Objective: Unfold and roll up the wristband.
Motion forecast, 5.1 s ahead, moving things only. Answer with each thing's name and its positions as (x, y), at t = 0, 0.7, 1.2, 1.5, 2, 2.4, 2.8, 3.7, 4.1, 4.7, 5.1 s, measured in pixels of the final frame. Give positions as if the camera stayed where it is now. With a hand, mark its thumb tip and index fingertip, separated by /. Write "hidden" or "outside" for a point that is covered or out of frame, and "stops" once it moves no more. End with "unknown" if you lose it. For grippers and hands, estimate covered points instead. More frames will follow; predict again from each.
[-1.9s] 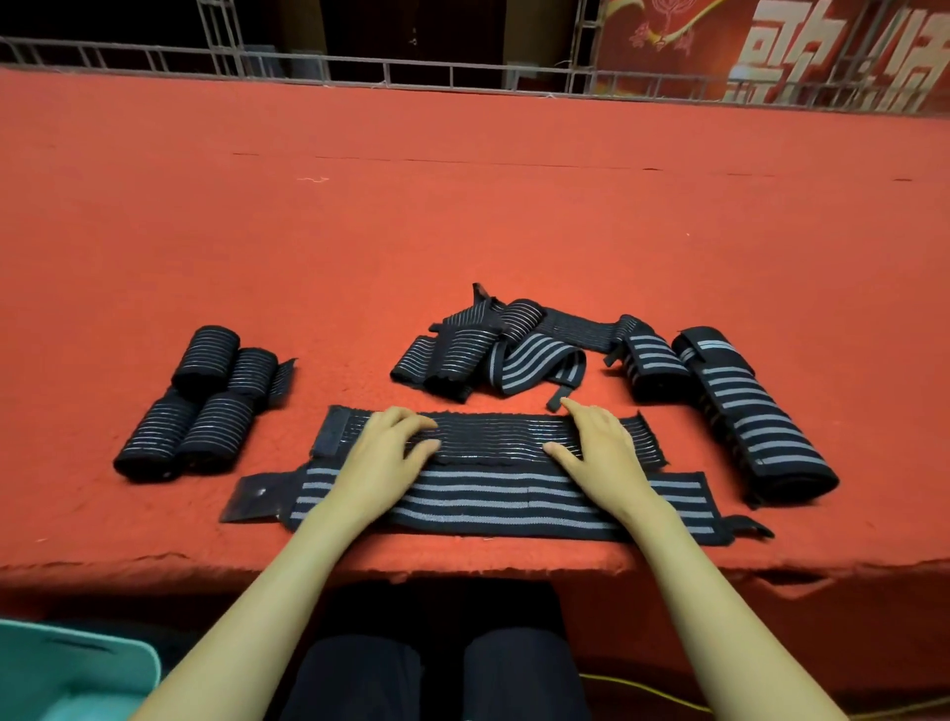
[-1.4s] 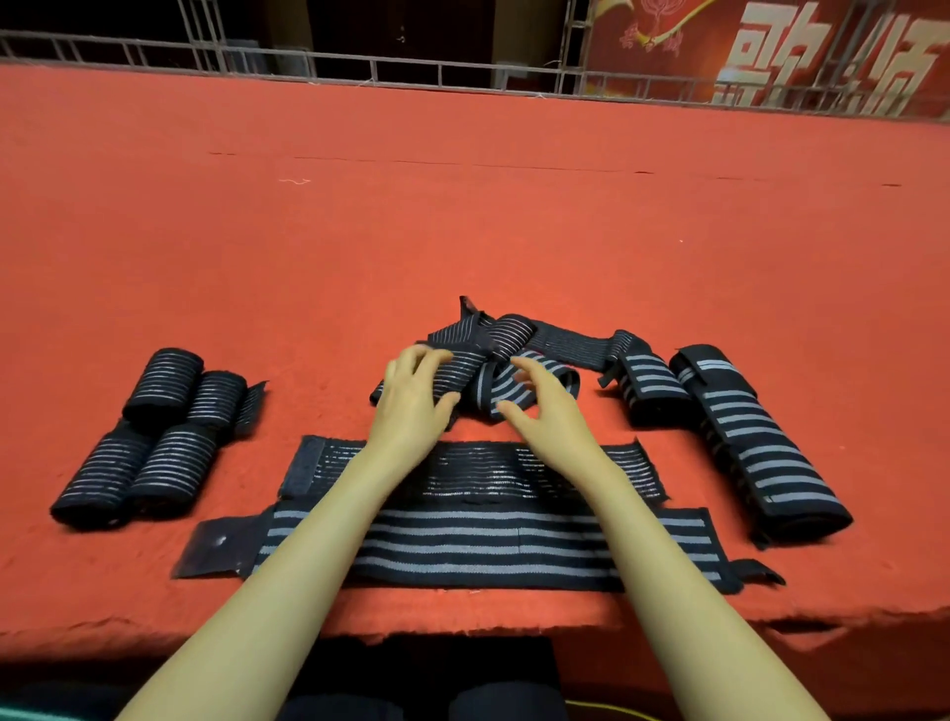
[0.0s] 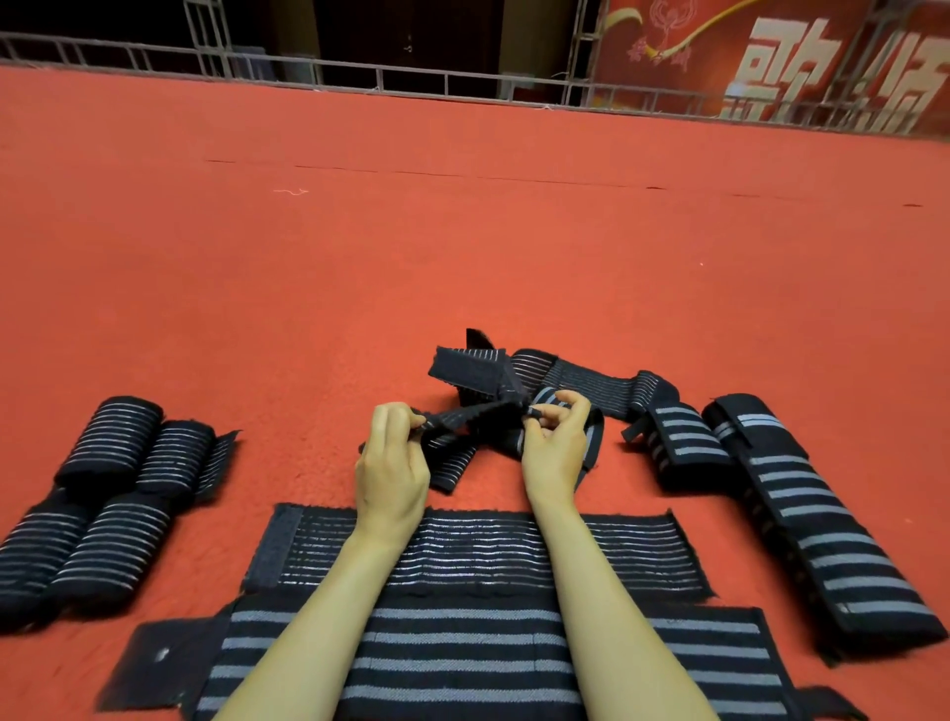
black thin-striped wristband: (453, 431) (451, 439) (446, 447) (441, 447) (452, 450) (475, 522) (466, 464) (465, 511) (470, 559) (464, 572) (457, 568)
black thin-striped wristband: (487, 372) (465, 381) (508, 353) (505, 369) stops
black wristband with wide gray stripes: (572, 424) (572, 424) (514, 410) (530, 434) stops
left hand: (403, 440)/(419, 423) (464, 443)/(458, 425) (420, 427)/(427, 420) (428, 429)/(436, 413) (441, 415)/(454, 397) (482, 459)/(487, 427) (391, 392)/(397, 389) (252, 506)/(240, 493) (267, 534)/(259, 515) (277, 543)/(265, 535) (280, 536)/(270, 536)
right hand: (534, 420)/(552, 393) (494, 416)/(508, 351) (549, 399)/(572, 365) (541, 408)/(567, 364) (476, 443)/(504, 383) (487, 473)/(501, 380) (492, 512)/(527, 424) (663, 487)/(687, 451) (667, 532)/(699, 492) (674, 560)/(669, 519) (423, 568)/(432, 516)

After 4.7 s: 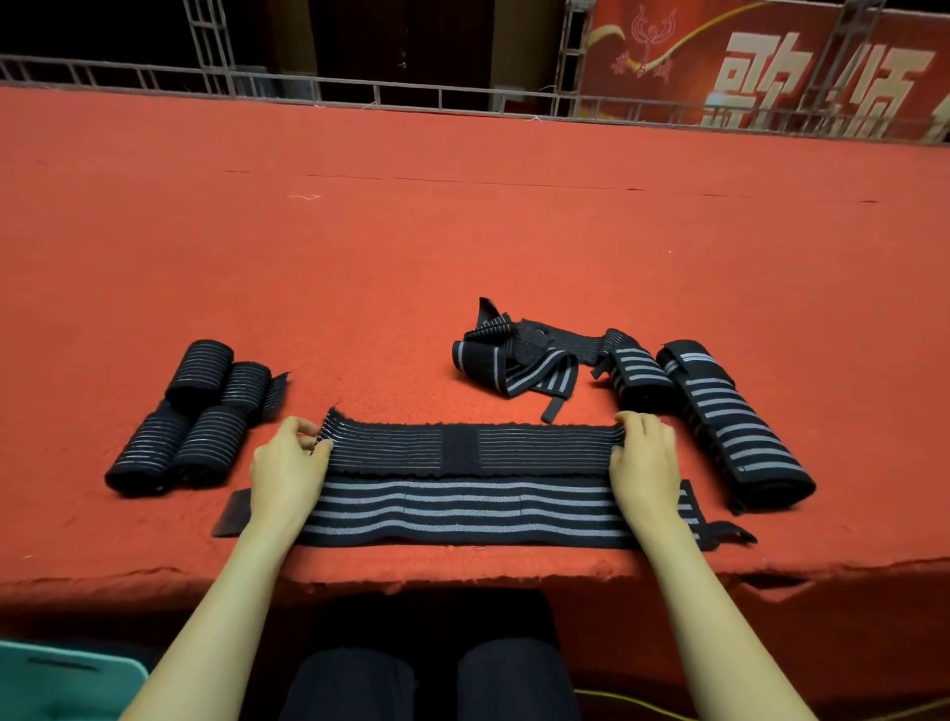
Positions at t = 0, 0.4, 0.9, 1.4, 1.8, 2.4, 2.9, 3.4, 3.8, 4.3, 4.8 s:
black thin-striped wristband: (468, 449) (463, 450) (474, 449) (486, 450) (496, 447) (507, 447) (510, 446) (523, 447) (526, 445) (537, 444) (540, 443)
left hand: (328, 439)/(319, 434) (332, 432)/(323, 433) (325, 436)/(318, 433) (339, 444)/(319, 444) (332, 441)/(327, 434) (352, 443)/(356, 438) (358, 443)/(346, 430) (386, 445)/(395, 435) (395, 446)/(379, 431) (416, 441)/(428, 433) (435, 443)/(422, 428)
right hand: (621, 443)/(620, 419) (438, 450)/(443, 419) (403, 460)/(412, 416) (413, 451)/(426, 409) (415, 460)/(404, 422) (435, 466)/(432, 423) (436, 465)/(431, 428) (451, 464)/(445, 431) (452, 463)/(443, 428) (462, 462)/(449, 445) (482, 461)/(477, 440)

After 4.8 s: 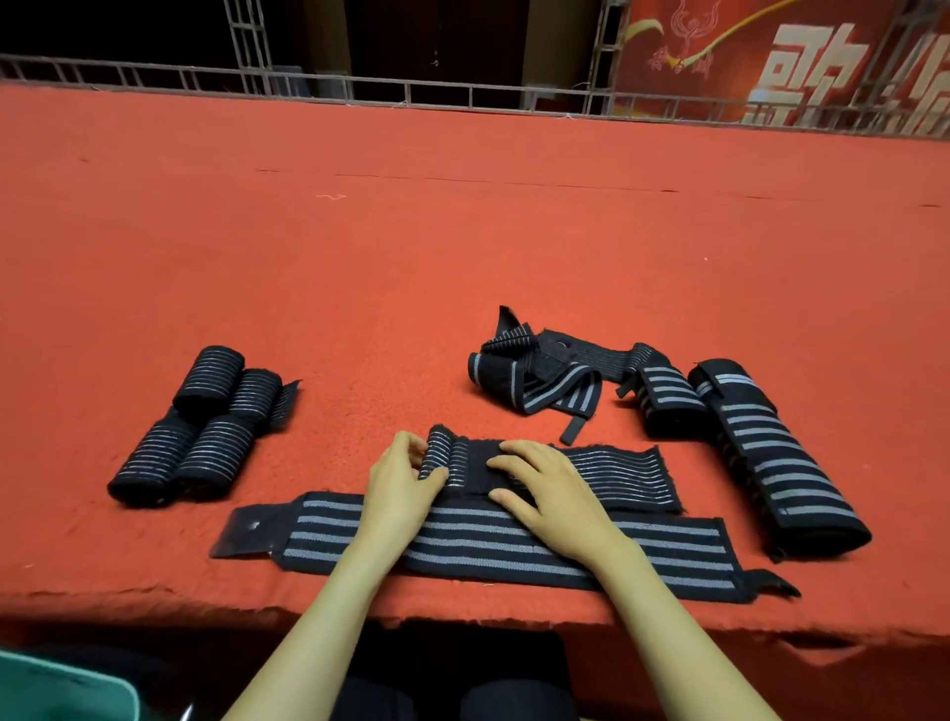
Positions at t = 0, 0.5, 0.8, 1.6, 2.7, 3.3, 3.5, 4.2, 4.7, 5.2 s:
black thin-striped wristband: (557, 470) (580, 472) (583, 471) (478, 467) (507, 466) (539, 469) (534, 467) (444, 458) (469, 461) (464, 458)
left hand: (445, 464)/(431, 448) (478, 450)/(482, 455) (485, 463)/(466, 440) (436, 454)/(422, 440) (451, 461)/(430, 438) (502, 452)/(512, 445) (499, 458)/(492, 429) (418, 456)/(392, 432) (449, 438)/(460, 428) (459, 460)/(439, 433)
right hand: (493, 487)/(490, 462) (490, 489)/(494, 463) (497, 476)/(501, 445) (512, 465)/(528, 459) (595, 448)/(606, 440) (605, 448)/(613, 441) (603, 448)/(611, 440) (503, 451)/(506, 418) (509, 452)/(515, 424) (512, 450)/(518, 428)

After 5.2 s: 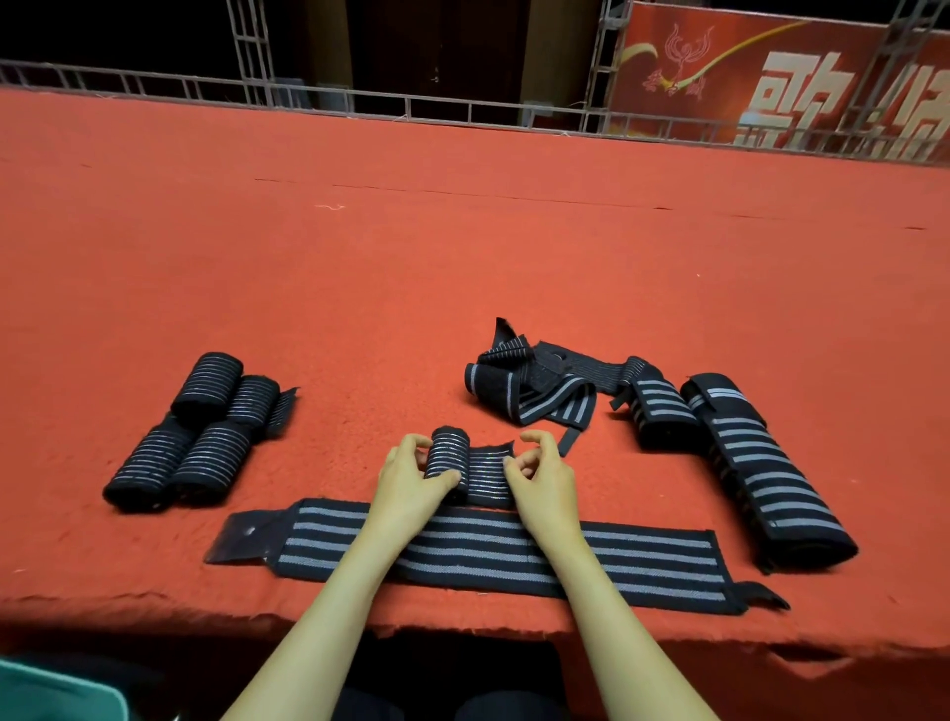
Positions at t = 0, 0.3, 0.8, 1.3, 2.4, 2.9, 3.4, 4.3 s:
black thin-striped wristband: (460, 467) (484, 462) (498, 465) (487, 445) (437, 461) (262, 431) (180, 432) (172, 436)
left hand: (456, 468)/(436, 441) (489, 471)/(475, 436) (497, 462)/(481, 434) (472, 460)/(482, 411) (420, 467)/(419, 437) (273, 463)/(237, 420) (190, 455)/(154, 431) (356, 437)/(343, 404)
right hand: (508, 459)/(514, 438) (515, 455)/(518, 437) (499, 447)/(529, 417) (496, 464)/(507, 402) (436, 475)/(446, 427) (266, 438)/(294, 406) (183, 434)/(217, 401) (394, 416)/(399, 369)

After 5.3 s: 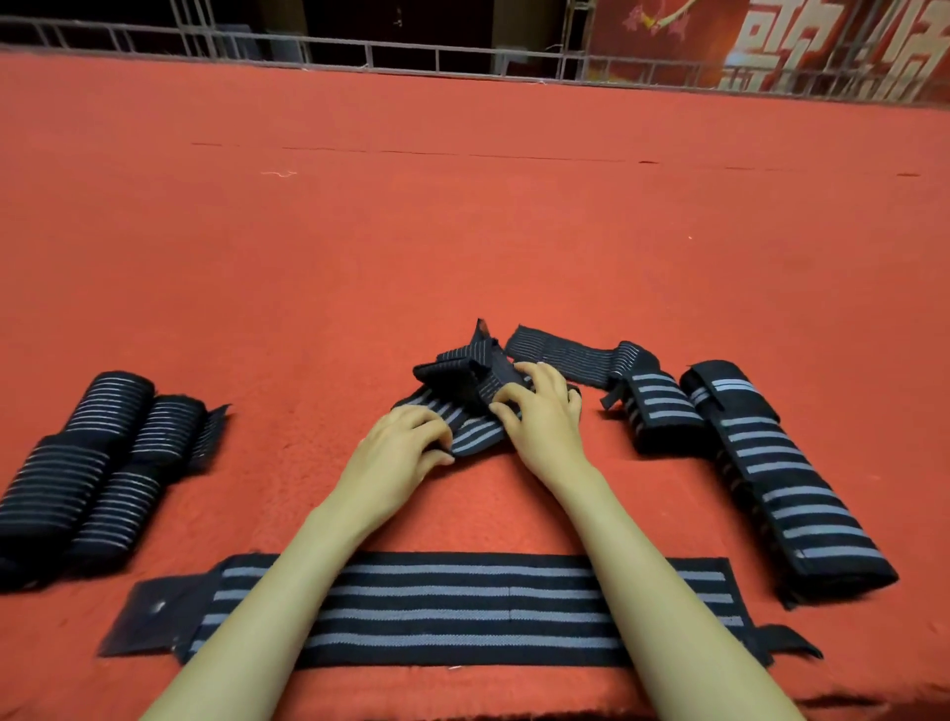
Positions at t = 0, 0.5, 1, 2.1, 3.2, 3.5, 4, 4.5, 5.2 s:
black thin-striped wristband: (472, 369) (442, 386) (506, 360) (451, 390) (395, 401) (462, 380) (437, 444) (455, 481) (469, 494)
black wristband with wide gray stripes: (463, 424) (423, 453) (459, 461) (493, 548) (493, 548) (493, 548) (493, 548) (493, 548) (415, 431)
left hand: (451, 459)/(443, 449) (429, 493)/(421, 474) (362, 455)/(384, 437) (403, 410)/(396, 412) (377, 411)/(371, 424) (302, 409)/(297, 418) (264, 445)/(264, 447) (261, 495)/(257, 489) (439, 445)/(440, 428)
right hand: (491, 404)/(496, 397) (449, 440)/(450, 419) (566, 347)/(562, 346) (529, 379)/(516, 373) (423, 427)/(415, 378) (564, 368)/(576, 342) (550, 427)/(539, 387) (625, 447)/(602, 415) (438, 421)/(472, 386)

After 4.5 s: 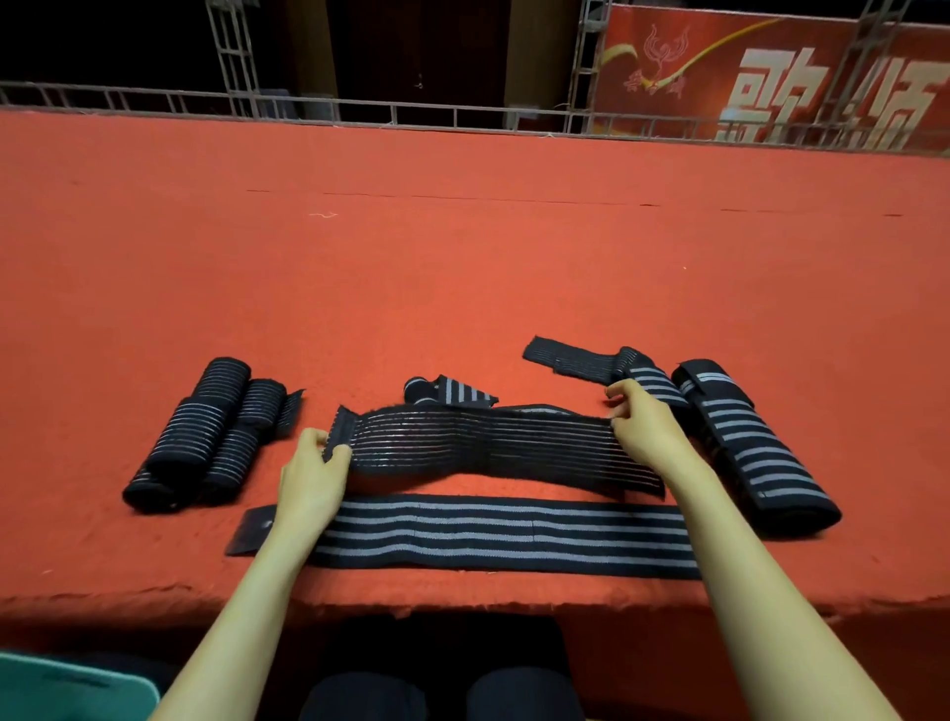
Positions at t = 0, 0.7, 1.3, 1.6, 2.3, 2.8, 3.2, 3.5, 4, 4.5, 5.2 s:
black thin-striped wristband: (487, 443) (498, 454) (490, 441) (478, 446) (464, 454) (478, 466) stops
black thin-striped wristband: (585, 361) (585, 361) (585, 361) (585, 361) (585, 361) (585, 361) (585, 361) (585, 361) (575, 343) (593, 288) (530, 354)
black wristband with wide gray stripes: (453, 394) (465, 386) (466, 376) (472, 391) (472, 391) (472, 391) (472, 391) (472, 391) (458, 400) (459, 396) (468, 404)
left hand: (341, 445)/(336, 443) (475, 414)/(475, 403) (453, 404)/(444, 402) (382, 447)/(360, 431) (325, 441)/(308, 430) (335, 461)/(314, 431) (476, 456)/(471, 443) (532, 387)/(530, 375) (521, 380)/(517, 366) (527, 373)/(521, 367) (478, 342)/(451, 328)
right hand: (623, 418)/(604, 395) (472, 399)/(498, 376) (495, 378)/(507, 356) (548, 437)/(554, 398) (582, 446)/(627, 424) (625, 464)/(639, 428) (547, 454)/(547, 421) (569, 365)/(586, 342) (590, 378)/(594, 343) (593, 284)/(616, 259) (528, 344)/(516, 310)

